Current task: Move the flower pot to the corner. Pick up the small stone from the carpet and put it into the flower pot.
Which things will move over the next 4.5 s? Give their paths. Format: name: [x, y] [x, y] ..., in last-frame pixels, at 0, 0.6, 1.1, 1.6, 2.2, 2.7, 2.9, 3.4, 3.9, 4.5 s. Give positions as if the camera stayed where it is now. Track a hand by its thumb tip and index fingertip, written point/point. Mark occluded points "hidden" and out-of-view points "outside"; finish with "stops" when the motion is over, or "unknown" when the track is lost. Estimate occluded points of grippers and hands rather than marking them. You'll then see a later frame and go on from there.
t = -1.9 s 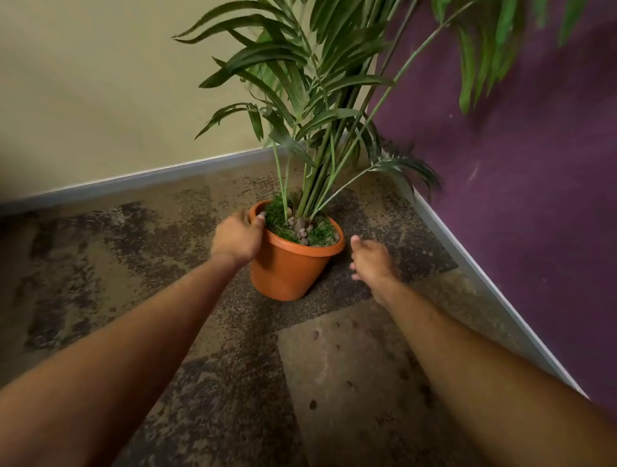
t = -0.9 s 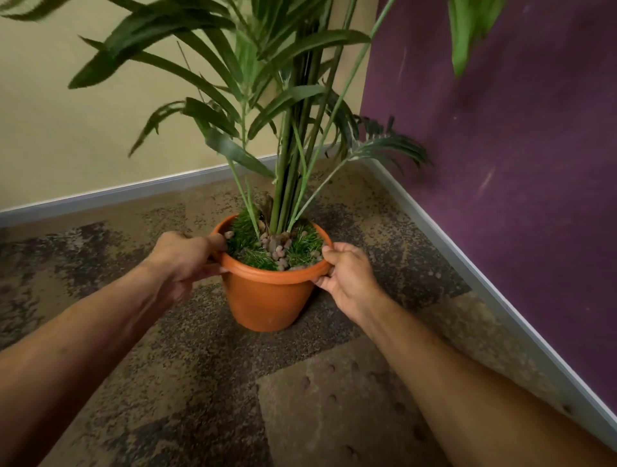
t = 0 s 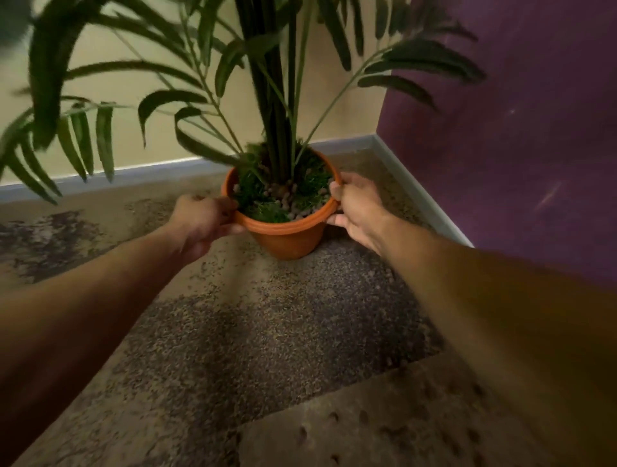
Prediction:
left hand: [232, 204]/[237, 203] [234, 190]/[233, 195] [314, 293]/[312, 282] [350, 294]/[338, 259] [351, 292]/[340, 256] [352, 293]/[339, 256] [351, 291]/[338, 254] [351, 292]/[337, 257] [350, 293]/[335, 259] [351, 296]/[337, 262]
right hand: [332, 188]/[324, 181] [336, 196]/[329, 188] [356, 239]/[359, 237] [363, 219]/[368, 204] [328, 202]/[332, 178] [343, 192]/[343, 184] [358, 203]/[352, 203] [375, 268]/[368, 266] [407, 351]/[375, 323] [465, 338]/[456, 309]

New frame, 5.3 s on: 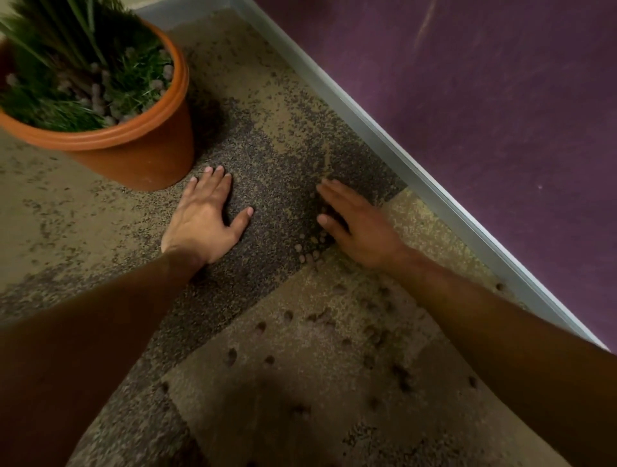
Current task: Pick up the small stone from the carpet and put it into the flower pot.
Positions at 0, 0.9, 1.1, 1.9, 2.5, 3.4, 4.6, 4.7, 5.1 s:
bunch of small brown pebbles: [309, 248] [309, 248] [317, 250] [291, 245] [27, 94] hidden hidden hidden hidden
left hand: [249, 206]/[226, 171] [300, 228]/[294, 204] [322, 270]/[314, 235] [296, 247]/[302, 238] [62, 100]/[58, 85] [310, 345]/[306, 310] [305, 298]/[307, 285] [295, 284]/[295, 270] [154, 168]/[143, 154]
right hand: [321, 217]/[319, 187] [332, 253]/[319, 223] [333, 242]/[325, 231] [310, 231]/[313, 228] [109, 79]/[115, 68] [339, 295]/[337, 265] [356, 299]/[343, 293] [339, 285]/[336, 275] [205, 160]/[205, 145]

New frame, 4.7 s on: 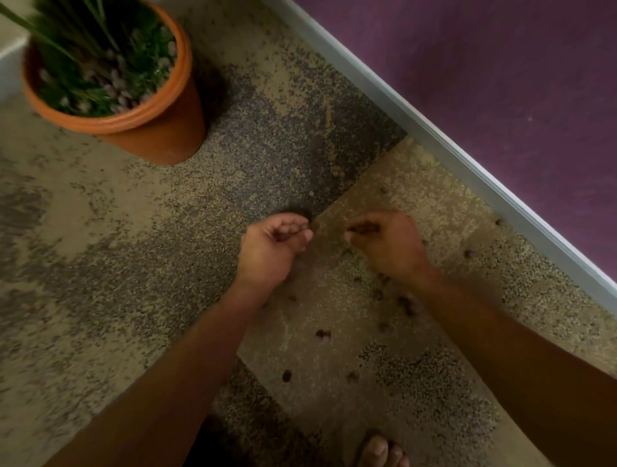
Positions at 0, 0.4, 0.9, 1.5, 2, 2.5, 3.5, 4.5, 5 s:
left hand: [306, 231]/[305, 219] [177, 140]/[166, 128] [30, 66]/[19, 42] [313, 233]/[316, 211] [319, 196]/[324, 181] [334, 176]/[346, 164] [271, 149]/[272, 143] [92, 100]/[68, 85] [281, 292]/[270, 248]
right hand: [345, 230]/[342, 221] [217, 128]/[215, 114] [143, 48]/[136, 23] [368, 200]/[368, 187] [383, 255]/[383, 229] [395, 212]/[391, 209] [315, 162]/[318, 155] [194, 81]/[190, 52] [364, 239]/[364, 217]

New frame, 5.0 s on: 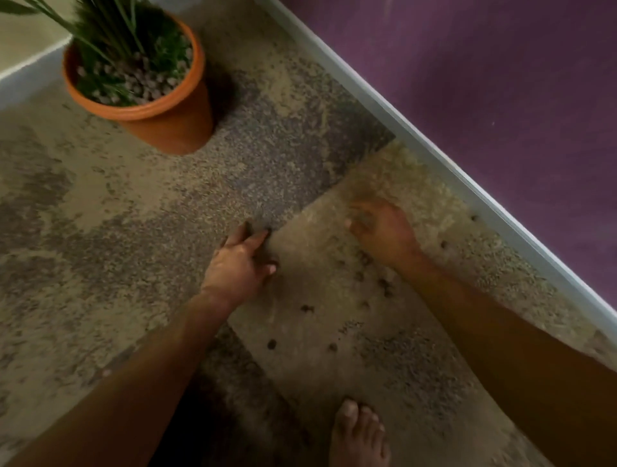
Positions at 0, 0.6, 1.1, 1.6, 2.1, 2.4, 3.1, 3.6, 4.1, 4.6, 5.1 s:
left hand: [272, 270]/[264, 231] [266, 286]/[271, 241] [264, 285]/[281, 257] [272, 287]/[282, 271] [274, 286]/[284, 280] [257, 266]/[259, 266] [107, 66]/[91, 61] [92, 106]/[95, 100] [220, 295]/[214, 273] [222, 324]/[240, 312] [268, 357]/[285, 338]
right hand: [348, 225]/[350, 207] [330, 253]/[328, 243] [341, 273]/[335, 267] [356, 281]/[346, 277] [348, 277]/[344, 281] [342, 270]/[336, 279] [157, 65]/[156, 54] [208, 68]/[204, 53] [347, 249]/[343, 231] [369, 266]/[359, 255] [384, 291]/[375, 284]

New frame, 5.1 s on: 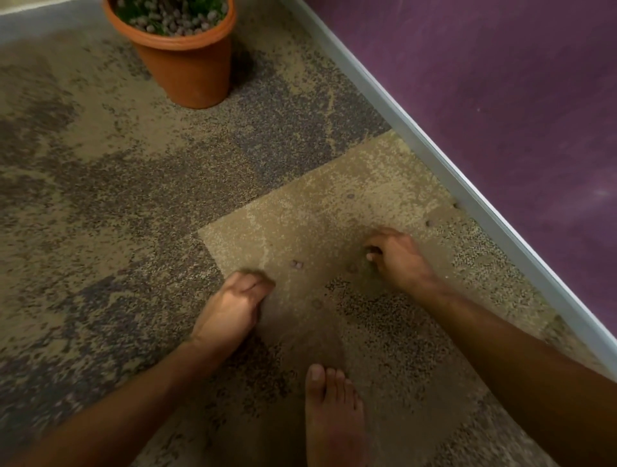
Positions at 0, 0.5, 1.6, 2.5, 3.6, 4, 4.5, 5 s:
left hand: [253, 302]/[272, 285] [280, 276]/[296, 266] [249, 163]/[253, 158] outside [328, 310]/[336, 305] [358, 268]/[365, 266] [356, 251]/[363, 251] [354, 197]/[358, 200]
right hand: [372, 252]/[364, 248] [369, 256]/[364, 254] [287, 141]/[286, 136] outside [372, 312]/[359, 296] [381, 276]/[375, 266] [410, 264]/[405, 256] [434, 266]/[425, 259]

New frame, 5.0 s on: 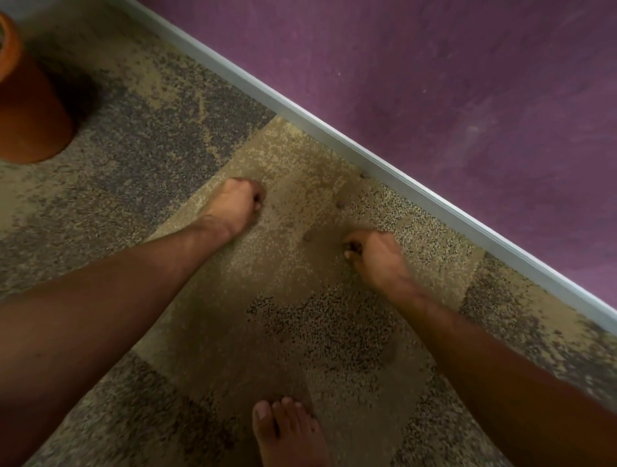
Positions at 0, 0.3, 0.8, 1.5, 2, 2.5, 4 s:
small brown pebble: [340, 203] [340, 203] [340, 203] [340, 203] [340, 203] [340, 203] [328, 207]
left hand: [251, 205]/[258, 205] [250, 200]/[258, 203] [239, 198]/[245, 196] [32, 105]/[18, 96] outside outside [320, 208]/[330, 208]
right hand: [352, 250]/[343, 245] [344, 247]/[336, 244] [288, 198]/[290, 191] [84, 98]/[88, 88] outside [21, 21]/[12, 6] [367, 180]/[361, 173]

